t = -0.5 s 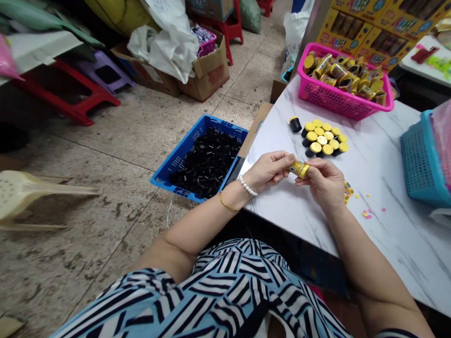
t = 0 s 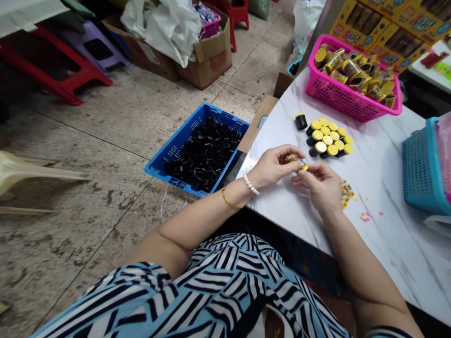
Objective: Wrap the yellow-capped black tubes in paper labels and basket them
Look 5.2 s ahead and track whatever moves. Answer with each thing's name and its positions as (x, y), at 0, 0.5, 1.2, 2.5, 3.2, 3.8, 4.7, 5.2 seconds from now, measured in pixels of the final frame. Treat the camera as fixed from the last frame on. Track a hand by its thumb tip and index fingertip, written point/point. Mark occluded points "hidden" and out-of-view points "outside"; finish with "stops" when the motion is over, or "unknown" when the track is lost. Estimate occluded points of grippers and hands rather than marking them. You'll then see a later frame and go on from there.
left hand: (306, 166)/(303, 159) (305, 156)/(289, 160) (300, 158)/(290, 163) (305, 178)/(302, 156) (305, 162)/(299, 155) (307, 165)/(300, 165) (304, 158)/(295, 163) (307, 168)/(299, 172)

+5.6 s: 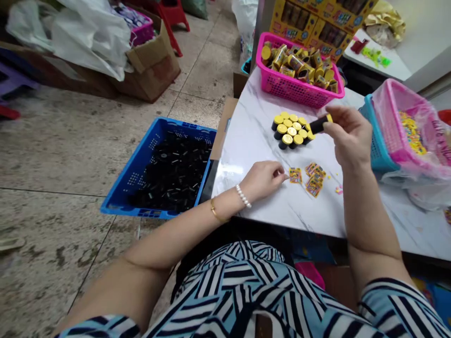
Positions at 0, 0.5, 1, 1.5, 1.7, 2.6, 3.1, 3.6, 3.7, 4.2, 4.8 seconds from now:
yellow-capped black tube: (321, 123) (339, 163) (324, 164) (322, 165) (318, 163) (316, 162) (311, 158) (318, 147) (316, 148) (309, 152) (325, 148)
yellow printed label sleeve: (295, 176) (300, 168) (307, 153) (304, 153) (303, 151) (302, 151) (298, 151) (296, 150) (295, 150) (294, 151) (314, 144)
left hand: (289, 174)/(285, 174) (298, 167)/(294, 168) (301, 147)/(293, 149) (305, 146)/(296, 151) (305, 149)/(295, 151) (303, 151)/(297, 152) (299, 149)/(294, 153) (295, 146)/(291, 148) (295, 146)/(291, 148) (294, 146)/(293, 148) (300, 143)/(294, 137)
right hand: (323, 120)/(325, 110) (332, 140)/(328, 153) (312, 148)/(308, 158) (312, 153)/(306, 161) (306, 153)/(301, 159) (302, 154)/(301, 156) (304, 157)/(302, 145) (323, 149)/(322, 138) (319, 151)/(318, 139) (308, 155)/(314, 146) (315, 156)/(325, 141)

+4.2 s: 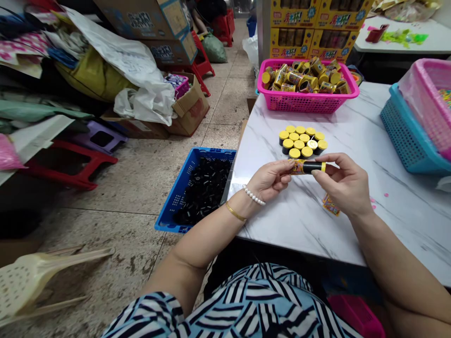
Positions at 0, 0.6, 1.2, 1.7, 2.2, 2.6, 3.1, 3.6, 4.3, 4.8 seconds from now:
yellow-capped black tube: (314, 167) (329, 162) (304, 169) (300, 169) (299, 168) (301, 174) (299, 169) hidden hidden hidden
yellow printed label sleeve: (297, 167) (315, 159) (299, 170) (297, 168) (297, 168) (300, 174) (298, 169) hidden hidden hidden
yellow printed label sleeve: hidden hidden hidden hidden hidden hidden hidden hidden (333, 200) (327, 190)
left hand: (297, 162)/(297, 164) (299, 160)/(296, 152) (304, 166)/(301, 166) (306, 169)/(303, 162) (305, 165)/(302, 161) (304, 160)/(304, 174) (297, 151)/(302, 173) (309, 178)/(305, 182) (311, 184)/(305, 190) (310, 171)/(308, 171)
right hand: (314, 171)/(319, 160) (319, 171)/(327, 155) (305, 177)/(307, 165) (304, 178)/(308, 164) (305, 171)/(304, 163) (304, 175)/(306, 168) (303, 169)/(303, 158) (326, 79)/(323, 83) (337, 202)/(339, 206) (312, 176)/(315, 179)

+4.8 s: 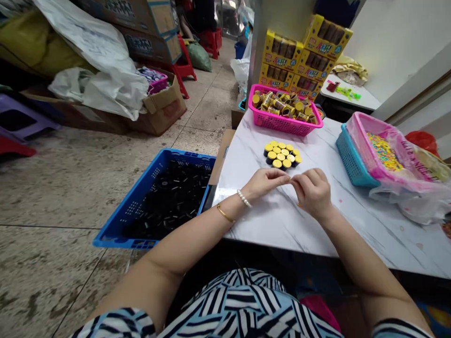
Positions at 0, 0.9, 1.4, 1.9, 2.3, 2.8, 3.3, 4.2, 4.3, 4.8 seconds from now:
yellow-capped black tube: (297, 161) (297, 161) (297, 161) (297, 161) (299, 166) (299, 172) (296, 175) (295, 176) (288, 179) (283, 178)
yellow printed label sleeve: (302, 197) (295, 176) (289, 174) (284, 180) (285, 182) (281, 175) (281, 175) (288, 174) (283, 179) (280, 178)
left hand: (293, 178)/(290, 179) (289, 174)/(286, 179) (289, 177)/(287, 176) (286, 177)/(283, 179) (287, 178)/(283, 180) (279, 171)/(277, 173) (281, 170)/(280, 173) (286, 169)/(284, 165) (289, 175)/(286, 173) (290, 177)/(288, 176)
right hand: (293, 183)/(295, 185) (297, 170)/(290, 178) (286, 177)/(284, 185) (301, 164)/(304, 162) (297, 170)/(300, 162) (302, 172)/(300, 168) (296, 173)/(300, 172) (288, 184)/(299, 172) (287, 186)/(291, 173) (287, 187)/(290, 177)

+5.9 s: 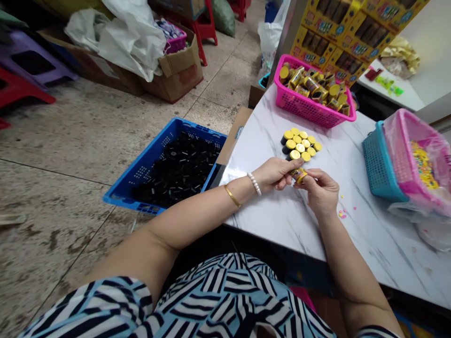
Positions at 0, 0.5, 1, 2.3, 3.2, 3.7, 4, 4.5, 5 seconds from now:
yellow-capped black tube: (305, 157) (305, 157) (305, 157) (305, 157) (305, 157) (305, 157) (305, 164) (305, 171) (313, 178)
yellow printed label sleeve: hidden hidden hidden (309, 179) (306, 171) (296, 163) (298, 164) (290, 185) (289, 186)
left hand: (304, 158)/(297, 176) (302, 156)/(296, 169) (298, 169)/(293, 173) (314, 170)/(304, 179) (306, 160)/(301, 172) (299, 161)/(288, 164) (300, 162)/(291, 165) (305, 176)/(294, 174) (297, 157)/(284, 163)
right hand: (303, 177)/(305, 174) (326, 113)/(329, 110) (334, 125)/(328, 127) (315, 181)/(314, 176) (314, 167)/(305, 174) (307, 164)/(306, 158) (299, 165)/(304, 159) (301, 173)/(304, 164) (289, 184)/(287, 185)

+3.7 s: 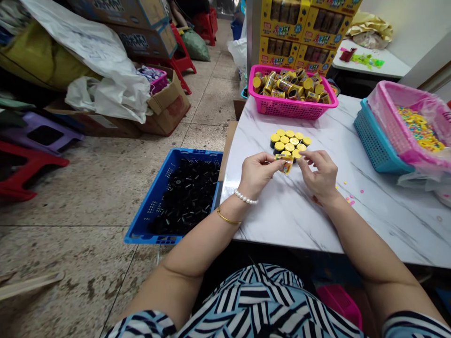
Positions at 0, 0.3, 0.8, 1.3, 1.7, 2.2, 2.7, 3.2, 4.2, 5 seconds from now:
yellow-capped black tube: (297, 155) (299, 160) (301, 167) (309, 172) (317, 178) (314, 174) (311, 170) (318, 157) (308, 170) (306, 169)
yellow printed label sleeve: (285, 163) (288, 164) (286, 185) (286, 186) (297, 171) (298, 176) (291, 165) stops
left hand: (288, 161)/(279, 166) (289, 161)/(282, 166) (298, 173)/(288, 174) (286, 157)/(276, 166) (294, 165)/(291, 169) (302, 171)/(297, 172) (290, 163)/(288, 162) (288, 163)/(289, 162) (295, 164)/(292, 167) (291, 162)/(290, 164)
right hand: (299, 160)/(296, 155) (293, 163)/(296, 155) (297, 170)/(298, 161) (288, 184)/(287, 185) (303, 169)/(300, 167) (299, 174)/(296, 170) (305, 174)/(297, 158) (318, 165)/(317, 152) (303, 177)/(311, 165) (303, 174)/(311, 165)

